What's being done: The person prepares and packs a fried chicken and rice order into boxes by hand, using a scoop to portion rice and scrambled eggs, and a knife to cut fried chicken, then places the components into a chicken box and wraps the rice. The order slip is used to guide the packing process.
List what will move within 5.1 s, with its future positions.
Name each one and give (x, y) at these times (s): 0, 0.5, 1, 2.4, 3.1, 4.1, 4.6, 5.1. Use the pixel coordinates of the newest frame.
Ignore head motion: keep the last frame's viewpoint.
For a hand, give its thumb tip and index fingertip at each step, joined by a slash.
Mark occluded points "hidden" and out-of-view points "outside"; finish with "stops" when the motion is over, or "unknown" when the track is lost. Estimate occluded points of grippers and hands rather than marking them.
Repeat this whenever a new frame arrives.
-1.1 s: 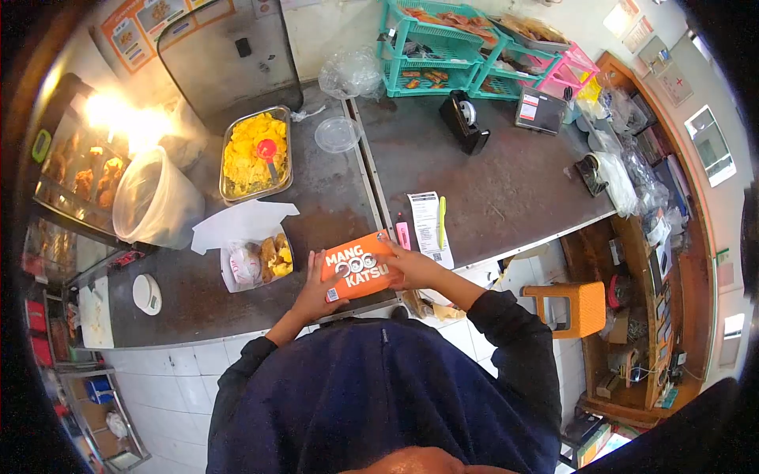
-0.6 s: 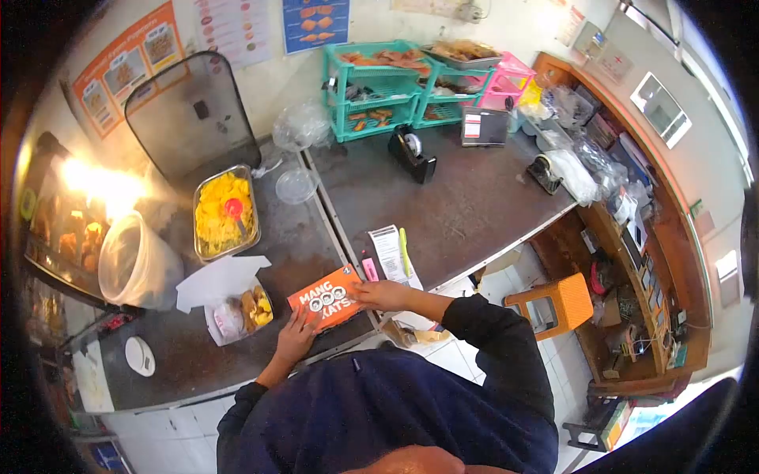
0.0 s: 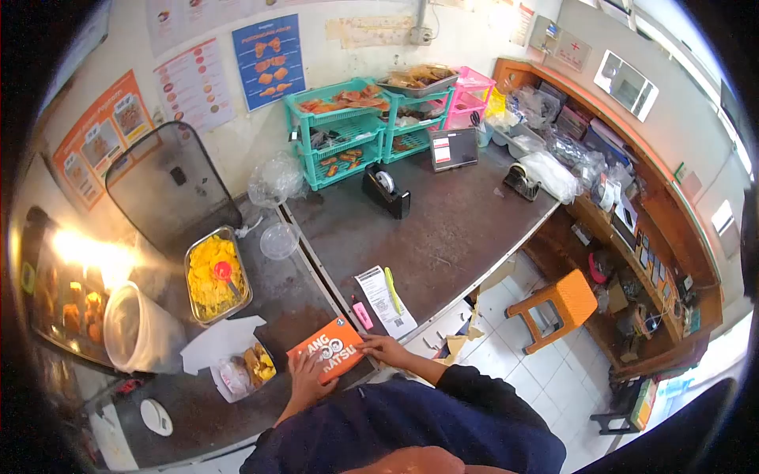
orange Mang Katsu box: (327, 351) (322, 335) (321, 326) (311, 336) (307, 341) (306, 303) (405, 266) (405, 266)
left hand: (335, 379)/(331, 360) (336, 354)/(329, 336) (334, 343)/(332, 325) (332, 357)/(325, 345) (327, 358)/(321, 350) (180, 352)/(174, 345) (234, 389)/(224, 372) (226, 382)/(212, 374)
right hand: (363, 351)/(357, 347) (439, 206)/(436, 204) (439, 169)/(448, 160) (404, 211)/(408, 217) (327, 351)/(342, 348) (330, 319)/(303, 289) (348, 279)/(358, 254) (256, 365)/(261, 343)

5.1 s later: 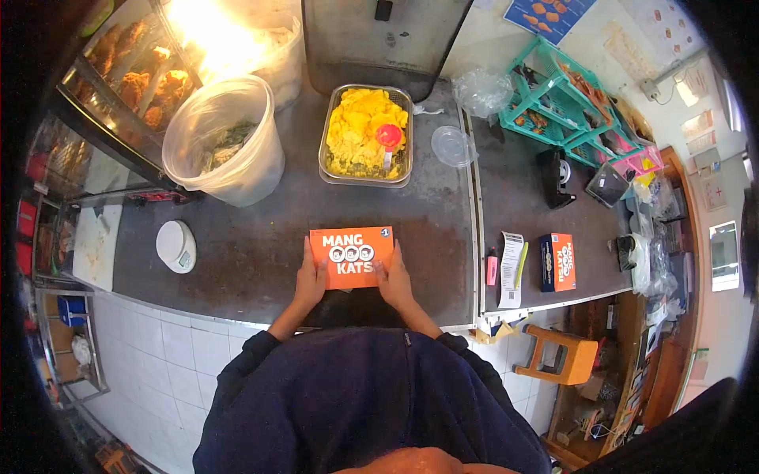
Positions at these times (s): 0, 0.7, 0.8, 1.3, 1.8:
left hand: (325, 260)/(306, 240) (313, 241)/(319, 251) (313, 241)/(318, 252) (325, 256)/(315, 239) (346, 291)/(349, 250)
right hand: (379, 262)/(398, 241) (401, 240)/(403, 240) (400, 241)/(403, 238) (392, 256)/(404, 238) (370, 291)/(371, 247)

